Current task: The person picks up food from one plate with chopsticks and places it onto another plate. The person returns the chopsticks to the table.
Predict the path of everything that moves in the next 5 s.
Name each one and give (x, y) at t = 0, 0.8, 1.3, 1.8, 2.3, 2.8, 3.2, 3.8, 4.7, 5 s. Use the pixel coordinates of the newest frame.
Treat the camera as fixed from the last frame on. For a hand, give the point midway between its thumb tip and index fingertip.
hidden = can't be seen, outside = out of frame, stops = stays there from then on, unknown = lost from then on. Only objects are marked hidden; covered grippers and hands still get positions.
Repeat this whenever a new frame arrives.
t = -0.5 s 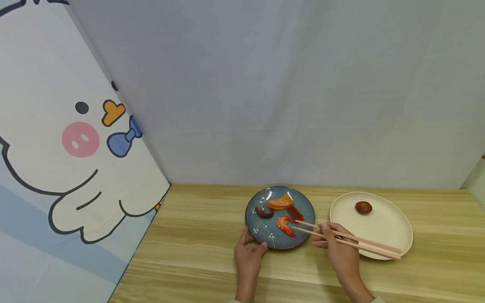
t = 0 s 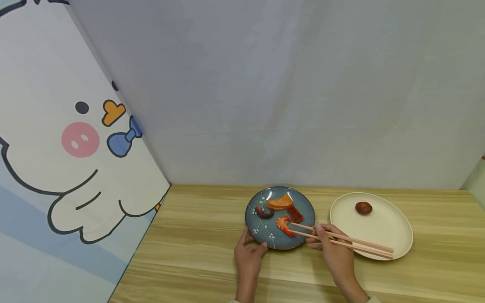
pair of pink chopsticks: (341, 241) (335, 242) (332, 241) (328, 239) (325, 237) (326, 234) (328, 232) (324, 231) (328, 234) (332, 233)
right hand: (308, 221) (303, 222) (301, 222) (298, 222) (296, 221) (296, 219) (298, 217) (294, 217) (297, 219) (301, 218)

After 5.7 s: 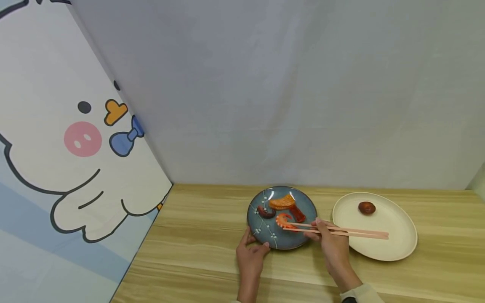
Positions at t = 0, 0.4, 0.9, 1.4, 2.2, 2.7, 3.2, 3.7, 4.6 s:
pair of pink chopsticks: (336, 231) (339, 232) (341, 233) (342, 232) (346, 232) (350, 232) (354, 232) (357, 233) (364, 231)
orange shrimp: (284, 221) (285, 221) (286, 221) (288, 220) (290, 219) (293, 219) (297, 218) (299, 218) (304, 214)
right hand: (306, 215) (308, 215) (309, 215) (311, 215) (315, 215) (318, 214) (321, 214) (324, 214) (330, 212)

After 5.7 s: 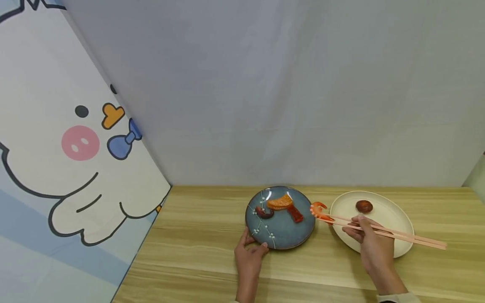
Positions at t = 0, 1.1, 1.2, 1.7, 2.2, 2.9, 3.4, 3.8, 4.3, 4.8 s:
pair of pink chopsticks: (381, 231) (400, 234) (403, 235) (410, 236) (418, 240) (424, 242) (429, 244) (432, 245) (434, 246) (436, 246)
orange shrimp: (318, 211) (336, 211) (338, 211) (343, 213) (350, 215) (359, 217) (363, 218) (366, 219) (369, 219) (371, 219)
right hand: (346, 211) (363, 212) (364, 213) (370, 214) (376, 215) (386, 217) (391, 218) (393, 219) (397, 220) (399, 221)

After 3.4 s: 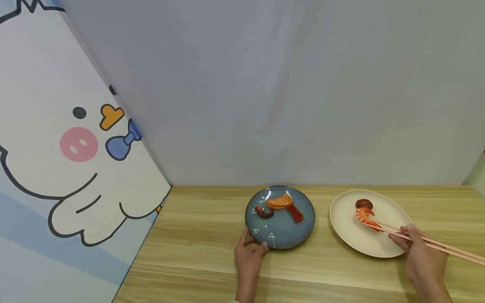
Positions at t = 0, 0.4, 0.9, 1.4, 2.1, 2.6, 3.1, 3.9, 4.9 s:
pair of pink chopsticks: (433, 245) (435, 245) (438, 246) (440, 247) (444, 246) (447, 245) (450, 246) (434, 236) (394, 228)
orange shrimp: (365, 218) (367, 218) (371, 219) (373, 219) (375, 219) stops
right hand: (393, 218) (396, 219) (400, 219) (402, 221) (403, 219) (400, 217) (402, 218) (385, 209) (352, 206)

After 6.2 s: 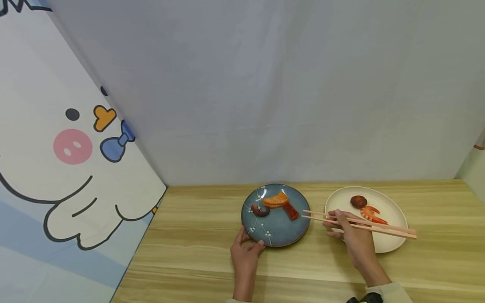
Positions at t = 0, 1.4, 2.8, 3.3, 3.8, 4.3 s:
pair of pink chopsticks: (359, 224) (347, 221) (340, 220) (338, 219) (343, 219) (346, 221)
right hand: (323, 206) (313, 206) (308, 207) (307, 207) (310, 208) (312, 207)

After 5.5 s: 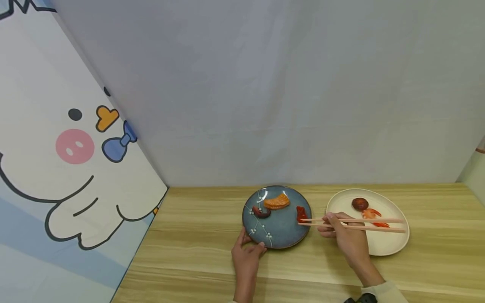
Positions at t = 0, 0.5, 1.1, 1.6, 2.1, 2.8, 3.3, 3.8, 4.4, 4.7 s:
pair of pink chopsticks: (352, 223) (354, 223) (359, 225) (363, 225) (369, 225) (382, 225) (388, 225) (396, 226) (403, 229) (407, 231)
dark red slice of meat: (302, 215) (304, 215) (306, 216) (308, 215) (313, 214) (321, 212) (326, 210) (332, 210) (336, 211) (340, 213)
right hand: (318, 209) (319, 209) (322, 210) (325, 210) (329, 209) (341, 208) (344, 208) (351, 207) (356, 209) (360, 210)

